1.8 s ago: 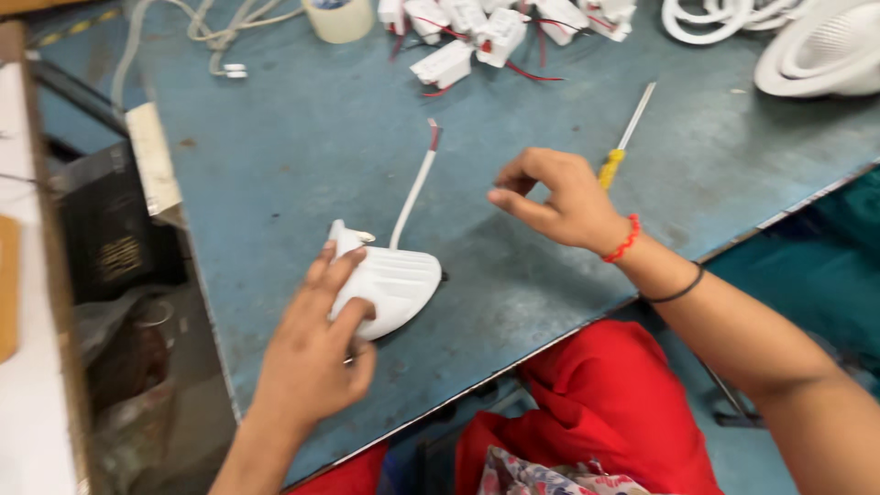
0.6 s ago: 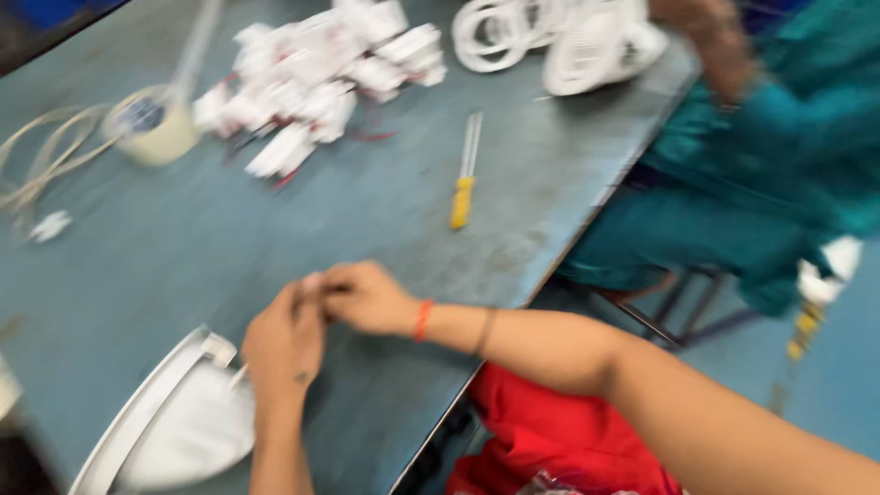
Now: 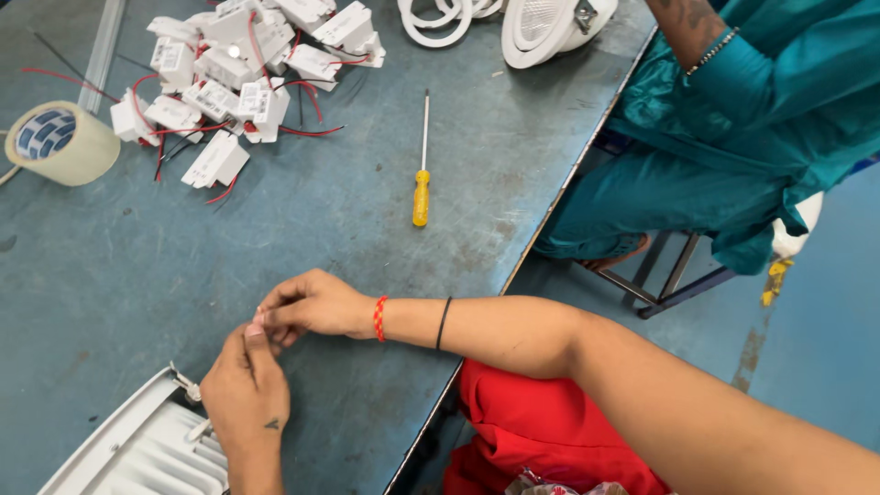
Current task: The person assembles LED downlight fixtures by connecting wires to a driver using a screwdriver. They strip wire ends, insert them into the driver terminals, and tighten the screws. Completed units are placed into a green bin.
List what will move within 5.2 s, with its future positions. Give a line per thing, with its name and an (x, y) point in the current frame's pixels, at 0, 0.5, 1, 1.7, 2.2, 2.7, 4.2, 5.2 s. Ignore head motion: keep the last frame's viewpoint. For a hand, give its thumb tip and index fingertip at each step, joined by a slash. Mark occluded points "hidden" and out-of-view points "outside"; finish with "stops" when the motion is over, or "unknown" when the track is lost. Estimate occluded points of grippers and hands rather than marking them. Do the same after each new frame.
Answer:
white LED downlight with cable: (149, 447) (131, 451) (145, 424) (106, 485) (94, 474) (85, 489) (84, 482) outside
left hand: (255, 326)/(263, 331) (261, 329)/(257, 337) (266, 340)/(258, 344) (250, 339)/(255, 337) (286, 347)/(290, 341) (224, 458)/(244, 458) (232, 474)/(240, 464) (228, 476)/(232, 459)
right hand: (263, 316)/(258, 323) (260, 317)/(261, 321) (265, 312)/(261, 324) (281, 323)/(252, 295) (308, 356)/(300, 346) (250, 454)/(255, 435) (279, 429)/(250, 396) (257, 449)/(240, 442)

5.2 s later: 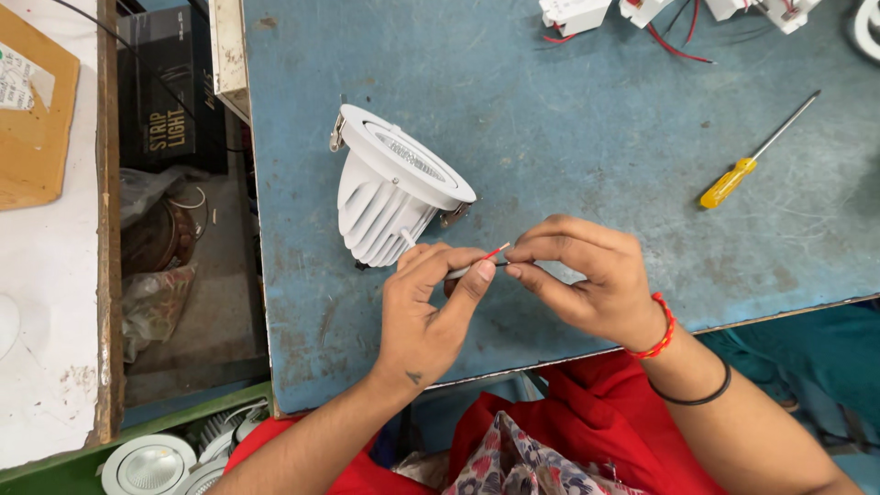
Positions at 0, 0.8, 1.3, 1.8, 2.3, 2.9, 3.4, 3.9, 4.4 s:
white LED downlight with cable: (395, 184) (397, 179) (383, 180) (388, 176) (379, 176) (385, 177) (383, 171) (392, 176) (409, 173)
left hand: (491, 269)/(492, 259) (481, 256)/(481, 260) (475, 262)/(470, 265) (484, 267)/(481, 262) (464, 258)/(464, 259) (472, 263)/(467, 264) (478, 268)/(472, 266) (471, 262)/(472, 267) (474, 259)/(476, 254)
right hand: (512, 268)/(516, 253) (497, 256)/(511, 241) (503, 258)/(495, 268) (509, 265)/(518, 257) (502, 271)/(513, 253) (524, 251)/(519, 257) (507, 263)/(506, 263) (498, 266)/(507, 250) (508, 272)/(507, 279)

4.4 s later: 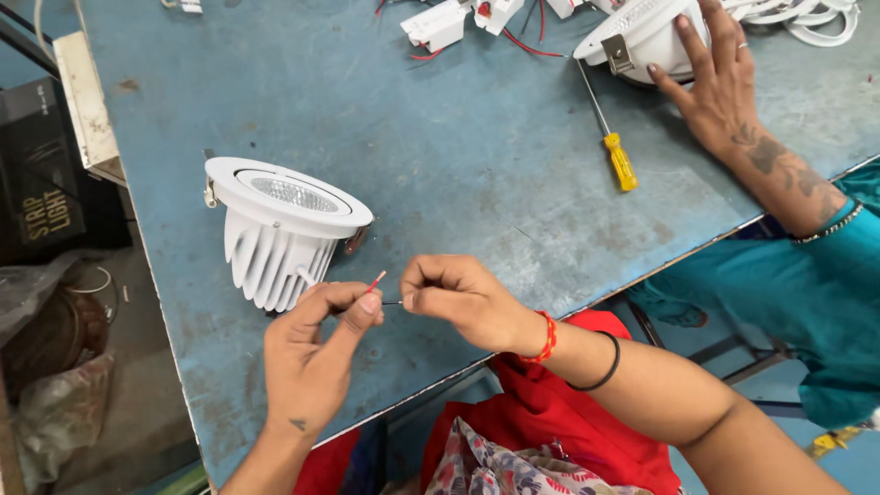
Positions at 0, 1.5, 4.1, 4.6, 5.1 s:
white LED downlight with cable: (285, 230) (275, 239) hidden (297, 218) (267, 225)
left hand: (373, 301)/(376, 295) (385, 327)/(394, 328) unknown

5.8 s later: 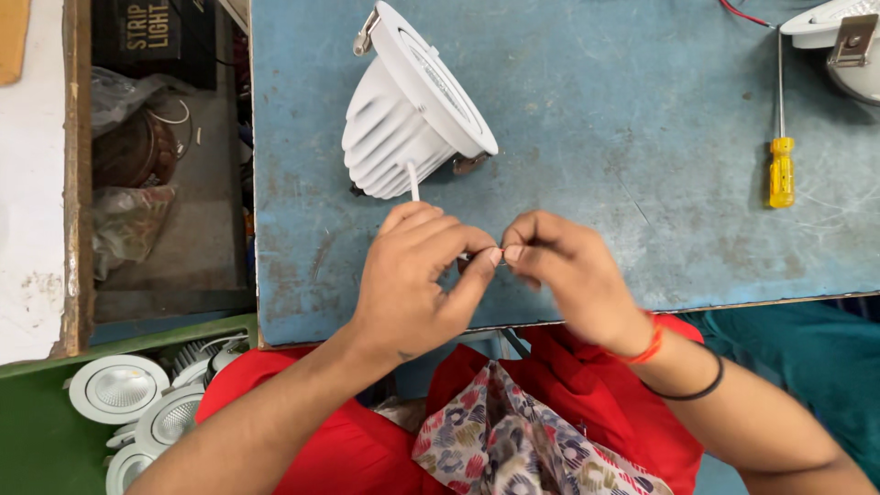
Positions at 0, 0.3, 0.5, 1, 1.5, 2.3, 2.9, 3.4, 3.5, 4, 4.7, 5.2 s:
white LED downlight with cable: (408, 110) (416, 119) (421, 118) (417, 120) (418, 113) (422, 113) (430, 96) (437, 96) (444, 96) (485, 174) (471, 161) (479, 161)
white LED driver with red and black wires: outside outside outside outside outside outside outside (669, 147) (673, 199) (655, 206) (666, 213) (638, 219)
left hand: (493, 256)/(483, 256) (491, 257)/(491, 260) (495, 260)/(497, 265) (491, 256)/(489, 258) (502, 251)/(503, 246) (495, 245)/(492, 240) (491, 246)/(488, 251) (499, 243)/(497, 246) (526, 246)/(518, 249) (625, 201)/(618, 202) (621, 186)/(615, 189) (634, 191)/(626, 195)
right hand: (509, 254)/(507, 257) (541, 249)/(550, 226) (519, 257)/(530, 245) (559, 247)/(550, 237) (536, 238)/(531, 241) (520, 250)/(519, 251) outside (681, 136)/(661, 129) (682, 174)/(670, 184) (634, 136)/(648, 129) (684, 240)/(696, 198) (670, 216)/(675, 206)

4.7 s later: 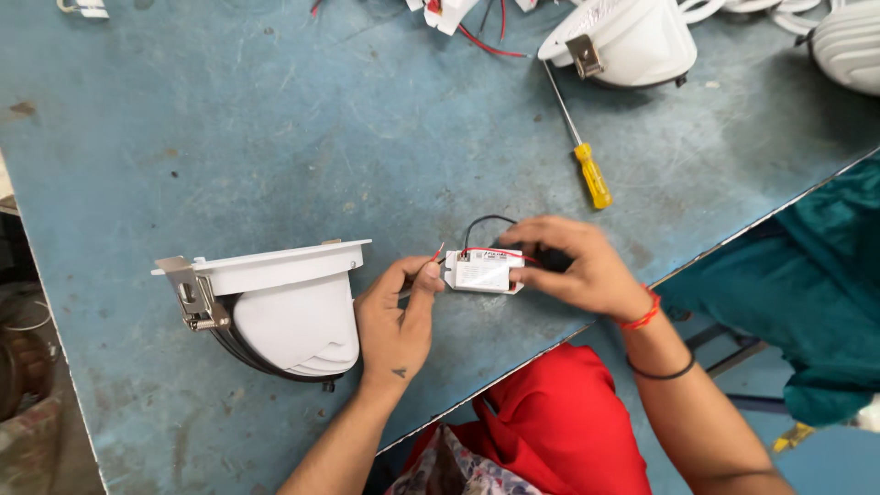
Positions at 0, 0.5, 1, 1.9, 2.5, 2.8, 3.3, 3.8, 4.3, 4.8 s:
white LED downlight with cable: (279, 309) (285, 307) (269, 299) (305, 256) (295, 272) (302, 269) (305, 261) (268, 286) (266, 286) (321, 269)
white LED driver with red and black wires: (484, 269) (468, 281) (485, 272) (516, 265) (516, 265) (516, 265) (516, 265) (491, 254) (446, 265) (424, 249)
left hand: (433, 265)/(436, 262) (442, 268)/(444, 268) (456, 281)/(454, 276) (430, 276)/(430, 265) (428, 272)/(429, 277) (415, 275)/(423, 287) (401, 279)/(406, 280) (437, 281)/(430, 285) (445, 286)/(440, 291) (440, 284)/(435, 292)
right hand: (516, 280)/(508, 240) (501, 258)/(503, 245) (489, 226)/(486, 214) (465, 274)/(456, 264) (465, 277)/(462, 268) (462, 280)/(451, 271) (461, 282)/(454, 273) (463, 275)/(464, 268) (467, 237)/(459, 227) (460, 244)/(460, 235)

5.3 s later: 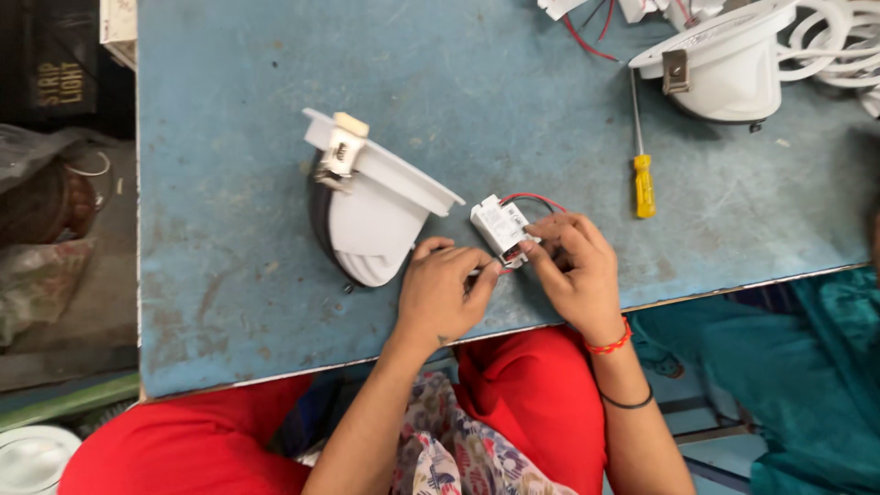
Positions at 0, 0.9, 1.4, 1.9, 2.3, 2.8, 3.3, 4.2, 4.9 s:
white LED downlight with cable: (374, 199) (370, 192) (353, 195) (370, 206) (358, 206) stops
white LED driver with red and black wires: (503, 228) (494, 245) (494, 245) (508, 242) (510, 245) (510, 242) (509, 246) (524, 247) (536, 244)
right hand: (526, 243)/(532, 232) (511, 278)/(507, 262) (549, 254)/(546, 244) (526, 247)/(514, 228) (525, 249)/(517, 230) (524, 248)/(519, 231) (524, 253)/(520, 234) (526, 286)/(522, 232) (528, 291)/(529, 241)

